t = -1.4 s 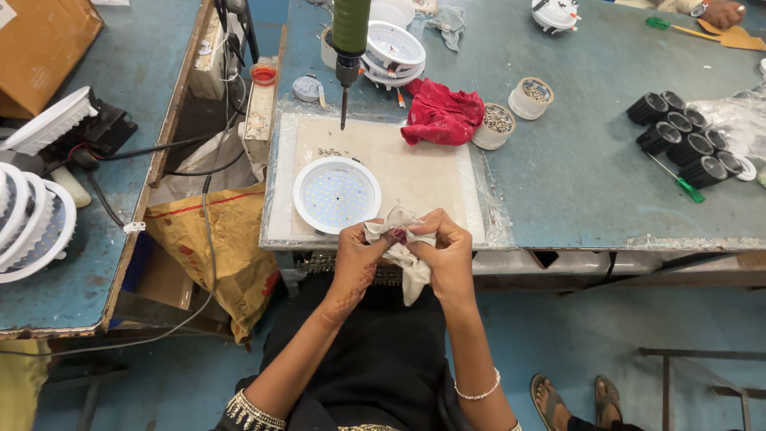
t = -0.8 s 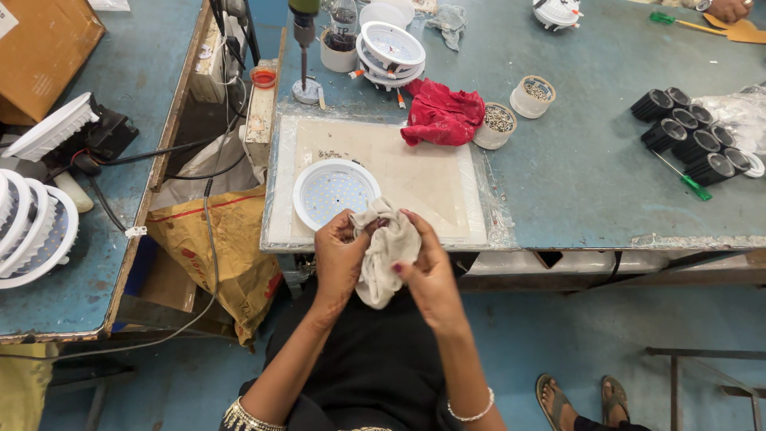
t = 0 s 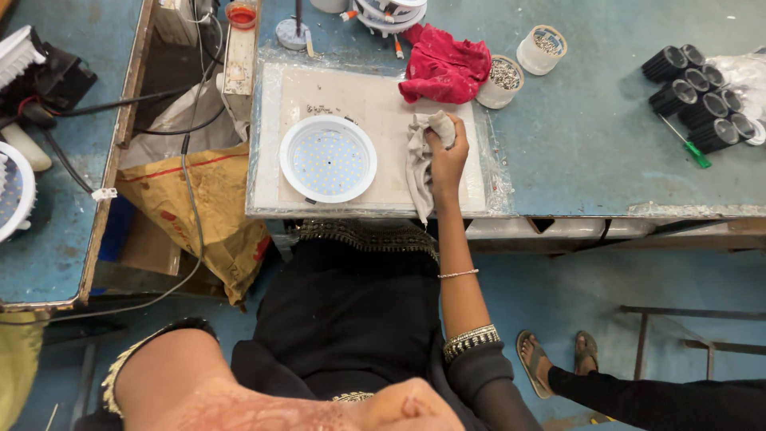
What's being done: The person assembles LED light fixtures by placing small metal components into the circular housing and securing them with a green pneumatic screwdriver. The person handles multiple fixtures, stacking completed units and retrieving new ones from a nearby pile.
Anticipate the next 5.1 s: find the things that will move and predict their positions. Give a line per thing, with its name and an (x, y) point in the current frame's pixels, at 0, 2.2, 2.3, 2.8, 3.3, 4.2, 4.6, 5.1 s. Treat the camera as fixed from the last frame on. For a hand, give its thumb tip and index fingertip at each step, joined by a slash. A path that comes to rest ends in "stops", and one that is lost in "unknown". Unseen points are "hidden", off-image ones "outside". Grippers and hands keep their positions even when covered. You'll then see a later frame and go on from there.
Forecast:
off-white cloth rag: (423, 156) (422, 156) (420, 151) (411, 162) (414, 168) (417, 165) stops
round white LED fixture: (328, 159) (328, 159) (328, 159) (330, 163) (279, 150) (10, 49) (11, 54) (29, 43)
left hand: outside outside (382, 419)/(374, 337) (335, 218)/(315, 198) (267, 207)/(244, 197) outside outside outside

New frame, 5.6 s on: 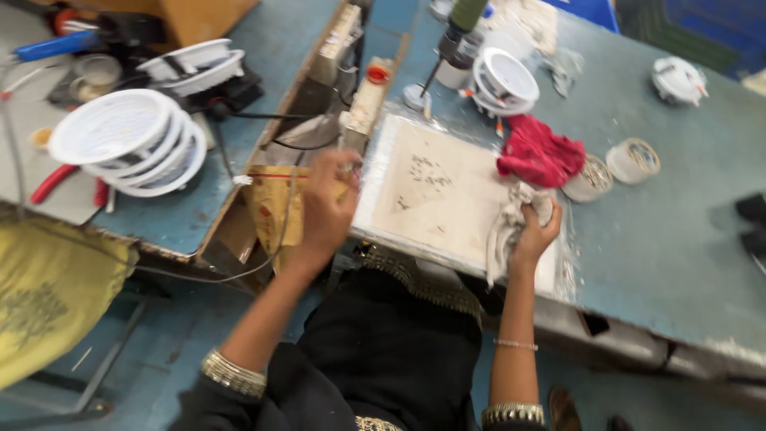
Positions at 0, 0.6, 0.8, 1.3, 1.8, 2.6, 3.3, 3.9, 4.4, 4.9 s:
off-white cloth rag: (511, 223) (611, 228) (624, 226) stops
stack of white LED fixtures: hidden hidden hidden hidden hidden outside outside (83, 356) (401, 232) (544, 175)
round white LED fixture: hidden hidden hidden hidden hidden outside outside (30, 378) (405, 226) (552, 161)
left hand: (352, 177)/(349, 163) (414, 215)/(385, 176) (418, 210)/(387, 171) (419, 183)/(401, 151) (391, 150)/(391, 131) (222, 284)/(219, 276) outside (102, 421)/(89, 384) (378, 259)/(362, 230) (528, 180)/(492, 178)
right hand: (523, 207)/(538, 197) (616, 220)/(655, 207) (497, 210)/(521, 188) (426, 178)/(436, 149) (421, 154)/(409, 140) (447, 163)/(443, 160) outside (99, 310)/(92, 276) (468, 240)/(444, 215) (595, 178)/(574, 166)

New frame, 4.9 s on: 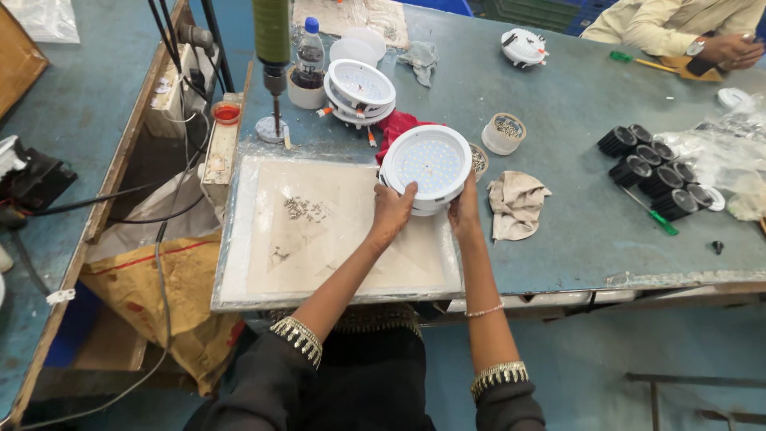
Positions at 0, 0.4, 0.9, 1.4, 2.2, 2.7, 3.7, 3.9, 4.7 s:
stack of white LED fixtures: (427, 176) (430, 162) (395, 168) stops
round white LED fixture: (427, 163) (439, 146) (356, 218) (333, 244) (329, 252) (334, 251) stops
left hand: (416, 184)/(385, 188) (412, 178)/(383, 167) (299, 238)/(318, 221) (312, 250)/(313, 224) (311, 237)/(311, 228) (311, 251)/(311, 225) stops
right hand: (474, 165)/(454, 156) (469, 130)/(478, 148) (394, 203)/(404, 206) (367, 237)/(362, 231) (351, 269)/(356, 223) (363, 240)/(359, 229) (361, 251)/(355, 241) (361, 251)/(355, 241) (356, 256)/(355, 236)

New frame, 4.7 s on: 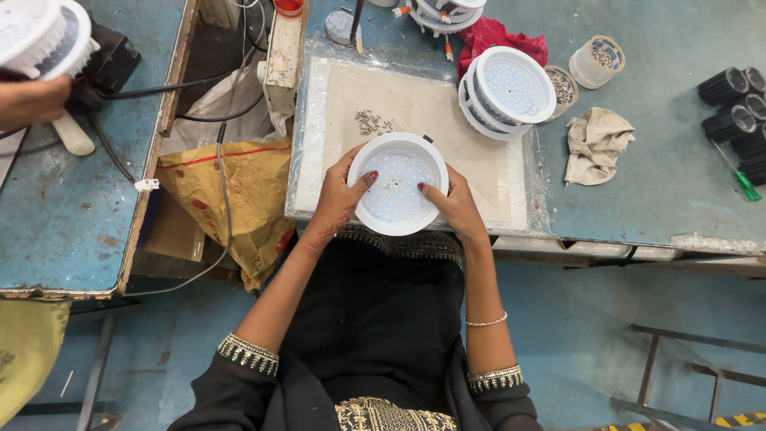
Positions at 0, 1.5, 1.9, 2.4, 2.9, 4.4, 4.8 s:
green pneumatic screwdriver: (357, 18) (357, 18) outside outside (482, 26) (499, 124) (497, 125)
small metal screw: hidden hidden (366, 135) (387, 183) (380, 192) (355, 211) (350, 205)
left hand: (377, 174)/(375, 146) (371, 124)/(364, 117) (354, 147)/(361, 139) (381, 196)/(378, 174) (382, 200)/(370, 173) (372, 161)/(362, 171) (370, 160)/(365, 173)
right hand: (420, 188)/(419, 165) outside outside outside (651, 38)/(473, 63) (540, 164)/(454, 130) (529, 171)/(448, 143)

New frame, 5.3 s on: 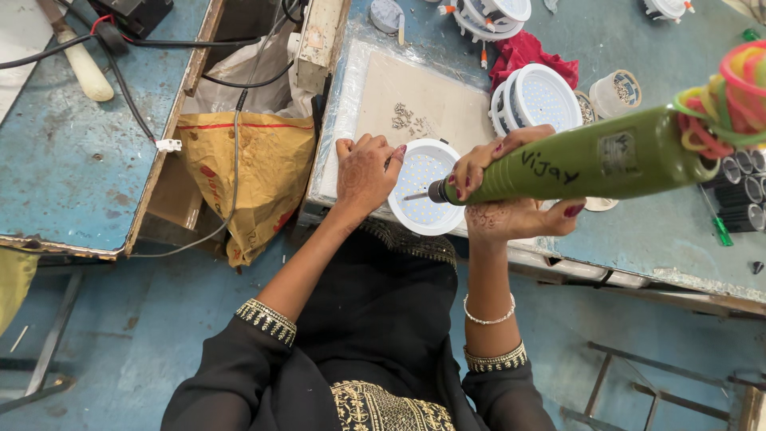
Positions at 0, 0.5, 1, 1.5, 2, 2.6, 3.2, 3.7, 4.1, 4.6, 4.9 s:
green pneumatic screwdriver: (580, 159) (591, 131) (617, 119) (608, 125) (628, 123) (736, 134) (735, 125) (684, 93) (588, 68) (586, 66) (575, 69)
small metal screw: hidden hidden hidden hidden hidden (429, 179) (430, 180) (445, 173) (427, 164) stops
left hand: (404, 150)/(395, 163) (389, 124)/(386, 125) (400, 121)/(401, 119) (399, 109)/(406, 108) (423, 126)/(415, 119) (425, 187)/(423, 175) (425, 188)/(423, 175) (412, 166)/(404, 150) (399, 152)/(391, 155) stops
right hand: (592, 207)/(507, 158) (619, 174)/(525, 137) (647, 165)/(544, 124) (634, 173)/(539, 133) (663, 165)/(571, 119) outside/(639, 129) outside/(631, 123) (694, 143)/(594, 95) (614, 100)/(530, 75) (612, 97)/(529, 72) (599, 100)/(520, 76)

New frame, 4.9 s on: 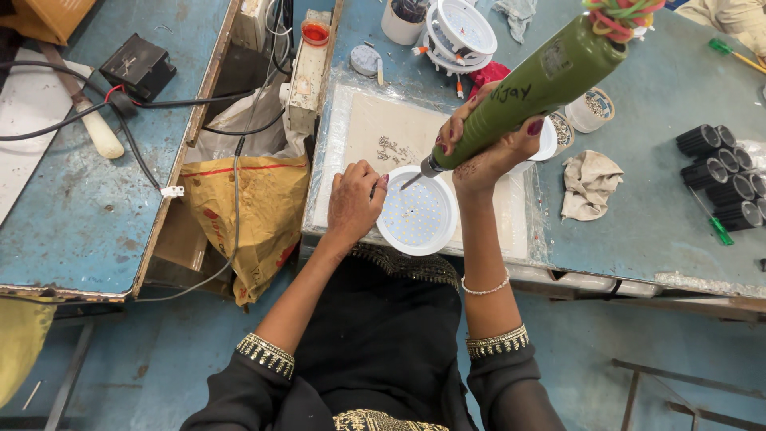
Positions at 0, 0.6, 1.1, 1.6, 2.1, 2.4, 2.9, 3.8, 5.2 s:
green pneumatic screwdriver: (527, 93) (577, 79) (580, 97) (590, 96) (647, 95) (646, 106) (646, 110) (633, 111) (576, 118)
left hand: (387, 181)/(380, 189) (376, 157)/(374, 159) (381, 149)/(382, 150) (393, 153)/(390, 146) (434, 201)/(432, 192) (440, 206)/(438, 197) (447, 207)/(442, 197) (442, 198)/(441, 193) (391, 177)/(382, 181)
right hand: (550, 118)/(479, 104) (600, 114)/(519, 96) (605, 127)/(527, 105) (613, 128)/(527, 110) (723, 135)/(599, 101) (708, 143)/(595, 112) (704, 149)/(594, 116) (681, 149)/(573, 118) (595, 149)/(522, 131)

